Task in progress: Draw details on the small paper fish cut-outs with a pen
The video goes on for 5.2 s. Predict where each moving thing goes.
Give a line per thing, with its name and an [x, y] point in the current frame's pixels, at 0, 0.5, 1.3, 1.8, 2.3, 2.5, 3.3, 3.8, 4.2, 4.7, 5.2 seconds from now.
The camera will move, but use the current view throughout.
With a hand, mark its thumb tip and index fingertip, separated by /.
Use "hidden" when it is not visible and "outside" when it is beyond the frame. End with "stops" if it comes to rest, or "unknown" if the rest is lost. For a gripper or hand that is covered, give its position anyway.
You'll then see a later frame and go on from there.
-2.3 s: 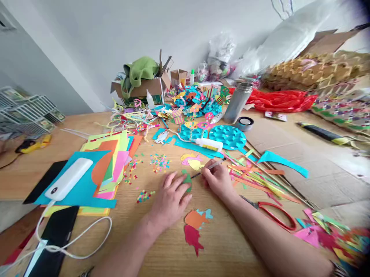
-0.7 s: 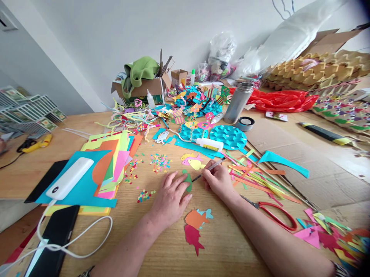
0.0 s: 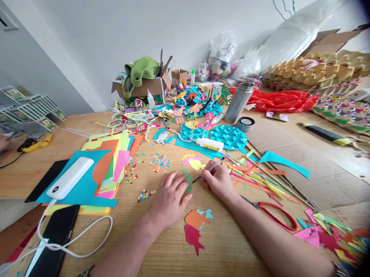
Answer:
pen with black tip: [207, 172] [207, 171] [199, 176] [200, 177] [211, 172] [208, 170] [206, 178] stops
left hand: [189, 194]/[192, 185] [189, 194]/[192, 185] [189, 195]/[190, 189] [183, 189]/[183, 186] [188, 190]/[186, 178] [192, 193]/[190, 181] stops
right hand: [204, 172]/[207, 176] [203, 170]/[208, 174] [194, 176]/[190, 178] [195, 176]/[192, 178] [203, 169]/[195, 161] [199, 166]/[195, 169] [195, 175]/[198, 181] stops

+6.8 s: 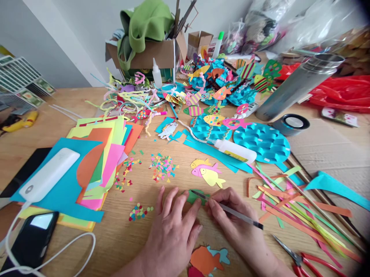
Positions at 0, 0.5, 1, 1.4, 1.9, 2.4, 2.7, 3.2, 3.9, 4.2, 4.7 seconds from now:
pen with black tip: [226, 209] [227, 208] [228, 209] [232, 209] [231, 209] [232, 209] [230, 210] [231, 209] [235, 210] stops
right hand: [210, 199]/[213, 209] [210, 200]/[213, 209] [211, 198]/[214, 208] [214, 197]/[218, 209] [214, 198]/[217, 208] [215, 198]/[219, 209] [213, 199]/[216, 210] [214, 199]/[218, 210] [217, 198]/[220, 208] stops

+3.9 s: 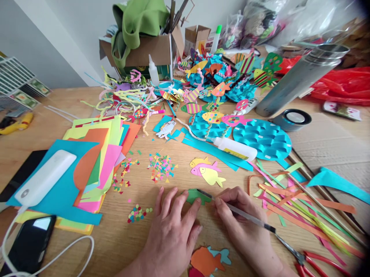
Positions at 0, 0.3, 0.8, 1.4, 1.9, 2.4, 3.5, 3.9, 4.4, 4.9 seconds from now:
pen with black tip: [235, 210] [234, 210] [235, 211] [236, 211] [239, 211] [242, 210] [239, 211] [241, 210] stops

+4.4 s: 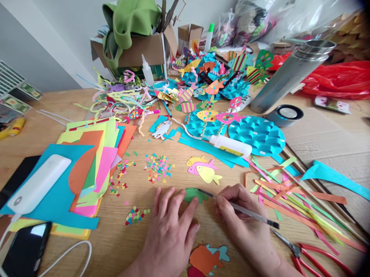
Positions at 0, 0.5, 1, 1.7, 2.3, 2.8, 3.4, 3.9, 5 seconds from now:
pen with black tip: [238, 208] [238, 207] [242, 211] [229, 202] [223, 200] [228, 198] [221, 196] stops
left hand: [196, 219]/[199, 200] [196, 219]/[199, 200] [194, 219]/[199, 200] [198, 226]/[199, 205] [200, 228]/[201, 209] [204, 232]/[204, 204] [207, 237]/[202, 210] stops
right hand: [218, 195]/[223, 208] [218, 195]/[223, 207] [221, 197]/[224, 202] [218, 197]/[220, 200] [207, 197]/[213, 201] [212, 194]/[217, 200] [206, 193]/[212, 200] stops

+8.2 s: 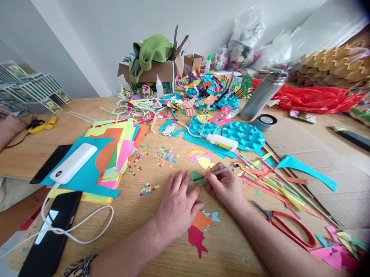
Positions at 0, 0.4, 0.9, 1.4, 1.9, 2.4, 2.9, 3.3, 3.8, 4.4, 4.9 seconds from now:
pen with black tip: [216, 173] [216, 172] [216, 173] [216, 173] [217, 173] [217, 173] [218, 173] [218, 173] [218, 173] [218, 172] [223, 172]

